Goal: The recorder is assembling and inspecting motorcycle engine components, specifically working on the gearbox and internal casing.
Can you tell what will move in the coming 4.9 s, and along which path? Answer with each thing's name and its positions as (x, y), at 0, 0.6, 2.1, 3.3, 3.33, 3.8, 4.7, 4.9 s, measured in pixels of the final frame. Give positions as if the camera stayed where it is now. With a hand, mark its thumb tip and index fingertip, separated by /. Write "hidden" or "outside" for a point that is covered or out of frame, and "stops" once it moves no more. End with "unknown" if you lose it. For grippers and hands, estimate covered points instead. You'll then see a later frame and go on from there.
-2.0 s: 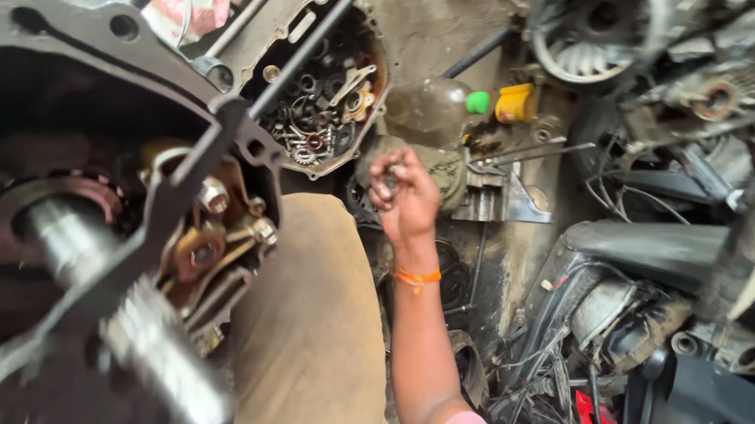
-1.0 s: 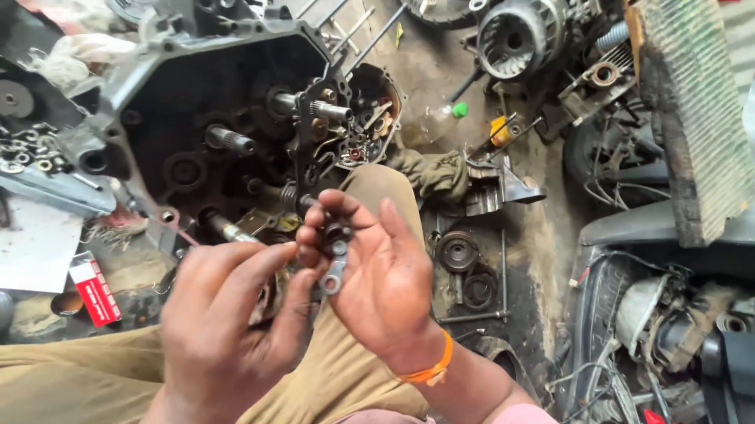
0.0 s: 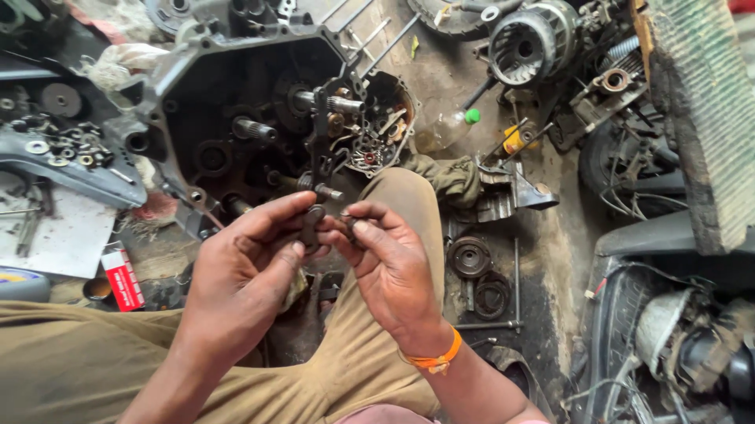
small metal lever arm with roller: (310, 227) (265, 220) (73, 200) (132, 174) (132, 173) (134, 177) (161, 183) (159, 184)
small wire torsion spring: (350, 228) (331, 227) (153, 177) (164, 171) (163, 170) (172, 171) (174, 172) (171, 178)
left hand: (302, 243)/(310, 199) (268, 229)/(272, 209) (89, 190)/(91, 159) (117, 174)/(92, 153) (118, 174)/(94, 155) (113, 177)/(100, 160) (120, 181)/(132, 175) (123, 181)/(133, 171)
right hand: (365, 224)/(352, 209) (342, 236)/(340, 215) (173, 186)/(158, 171) (179, 171)/(163, 148) (179, 170)/(163, 149) (190, 174)/(179, 159) (200, 169)/(179, 162) (207, 166)/(168, 162)

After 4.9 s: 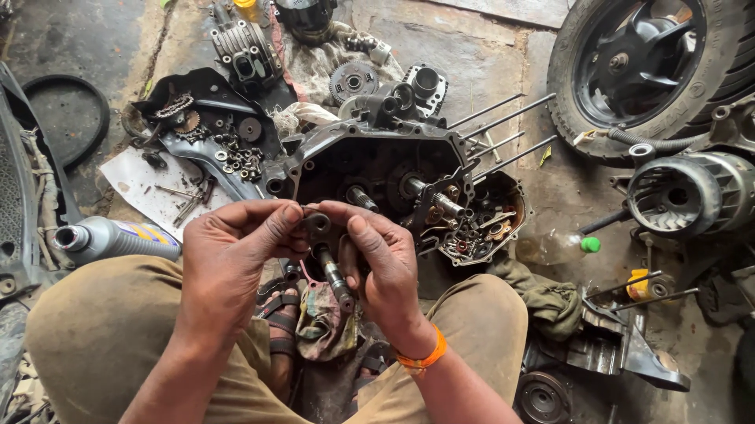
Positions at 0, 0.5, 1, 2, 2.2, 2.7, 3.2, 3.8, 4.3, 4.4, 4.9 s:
small metal lever arm with roller: (311, 223) (311, 226) (319, 215) (318, 216) (313, 212) (326, 215) (325, 219) (317, 224) stops
small wire torsion spring: (322, 220) (320, 221) (330, 206) hidden hidden hidden hidden hidden hidden hidden hidden
left hand: (290, 212)/(298, 206) (301, 216)/(302, 200) (301, 215)/(315, 201) (305, 231)/(312, 207) (300, 226)/(313, 210) (305, 231)/(316, 213) (302, 228)/(313, 204) (315, 244)/(317, 209) (295, 230)/(314, 209) (294, 228)/(317, 210) (312, 246)/(319, 210)
right hand: (352, 221)/(325, 207) (337, 227)/(322, 210) (341, 221)/(339, 211) (327, 232)/(330, 220) (318, 233)/(321, 223) (318, 233)/(331, 226) (348, 222)/(349, 208) (340, 225)/(340, 213) stops

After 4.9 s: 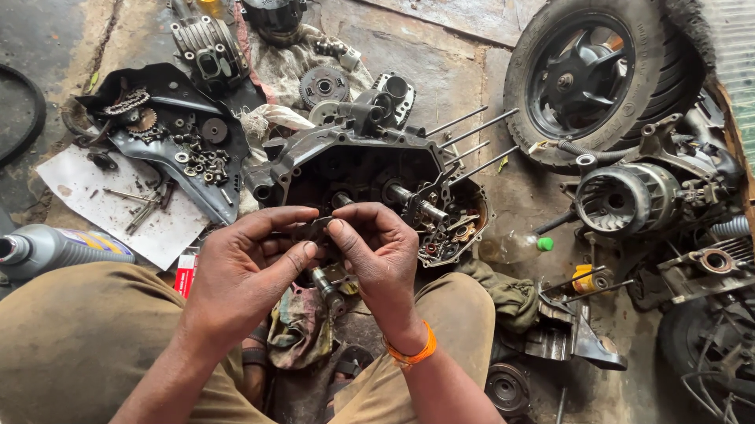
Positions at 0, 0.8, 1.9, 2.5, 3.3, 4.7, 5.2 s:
small metal lever arm with roller: (315, 228) (305, 230) (296, 227) (294, 243) (276, 212) (223, 225) (205, 209)
small wire torsion spring: hidden (307, 227) (302, 226) (299, 241) (327, 218) (305, 224) hidden
left hand: (310, 251)/(315, 214) (301, 239)/(303, 208) (297, 243)/(292, 194) (302, 255)/(275, 178) (280, 233)/(252, 169) (267, 218)/(263, 195) (244, 201)/(239, 180)
right hand: (335, 224)/(337, 215) (319, 242)/(319, 224) (312, 242)/(308, 210) (316, 251)/(311, 224) (338, 223)/(342, 210) (302, 241)/(305, 225) (297, 204)/(290, 180)

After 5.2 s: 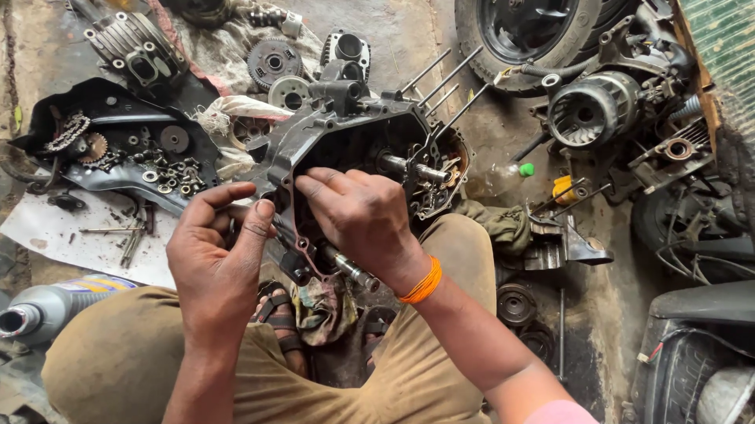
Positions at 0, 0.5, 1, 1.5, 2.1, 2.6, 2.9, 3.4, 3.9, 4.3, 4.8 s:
small metal lever arm with roller: (236, 224) (236, 222) (242, 227) (242, 228) (242, 227) (243, 228) (243, 226) (248, 227) stops
left hand: (268, 208)/(255, 190) (271, 207)/(258, 190) (278, 210)/(267, 193) (279, 210)/(268, 195) (278, 210)/(266, 192) (279, 211)/(265, 193) (279, 210)/(266, 192) (284, 208)/(270, 193) stops
right hand: (313, 198)/(303, 179) (307, 192)/(302, 176) (333, 206)/(323, 193) (321, 180)/(323, 173) (312, 175)/(315, 165) (313, 179)/(306, 161) (320, 180)/(309, 158) (313, 175)/(313, 157) (310, 180)/(317, 168) (305, 173)/(323, 174) (330, 180)/(342, 178)

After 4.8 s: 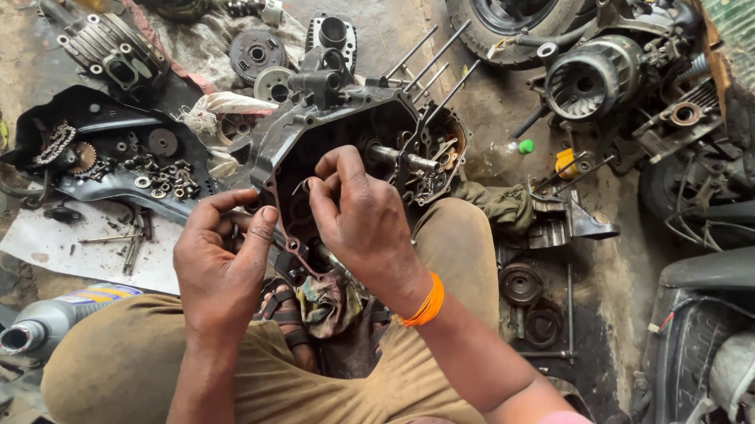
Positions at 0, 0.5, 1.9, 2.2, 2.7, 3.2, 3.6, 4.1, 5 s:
right hand: (309, 178)/(322, 176) (306, 195)/(304, 181) (300, 208)/(295, 193) (298, 202)/(292, 189) (286, 195)/(278, 174) (285, 185)/(286, 172) (284, 187)/(277, 165) (300, 183)/(303, 168) (280, 188)/(286, 168)

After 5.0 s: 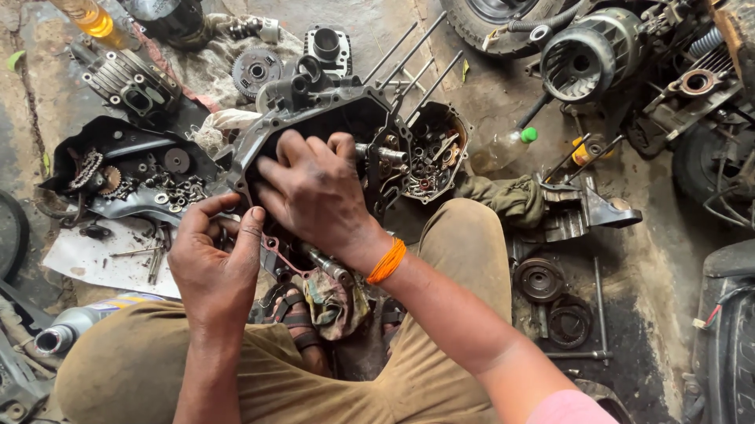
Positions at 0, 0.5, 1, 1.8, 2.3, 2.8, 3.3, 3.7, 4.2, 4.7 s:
left hand: (256, 212)/(237, 200) (254, 213)/(234, 201) (254, 214)/(234, 201) (259, 214)/(234, 198) (261, 212)/(232, 196) (259, 212)/(225, 196) (250, 212)/(221, 198) (249, 213)/(219, 199) (249, 215)/(221, 202) (254, 214)/(225, 200)
right hand: (259, 190)/(263, 171) (262, 189)/(253, 174) (266, 190)/(264, 168) (261, 177)/(258, 156) (262, 184)/(254, 170) (272, 199)/(269, 191) (287, 198)/(282, 193) (285, 192)/(286, 187) (288, 172)/(282, 161) (276, 173)/(272, 160)

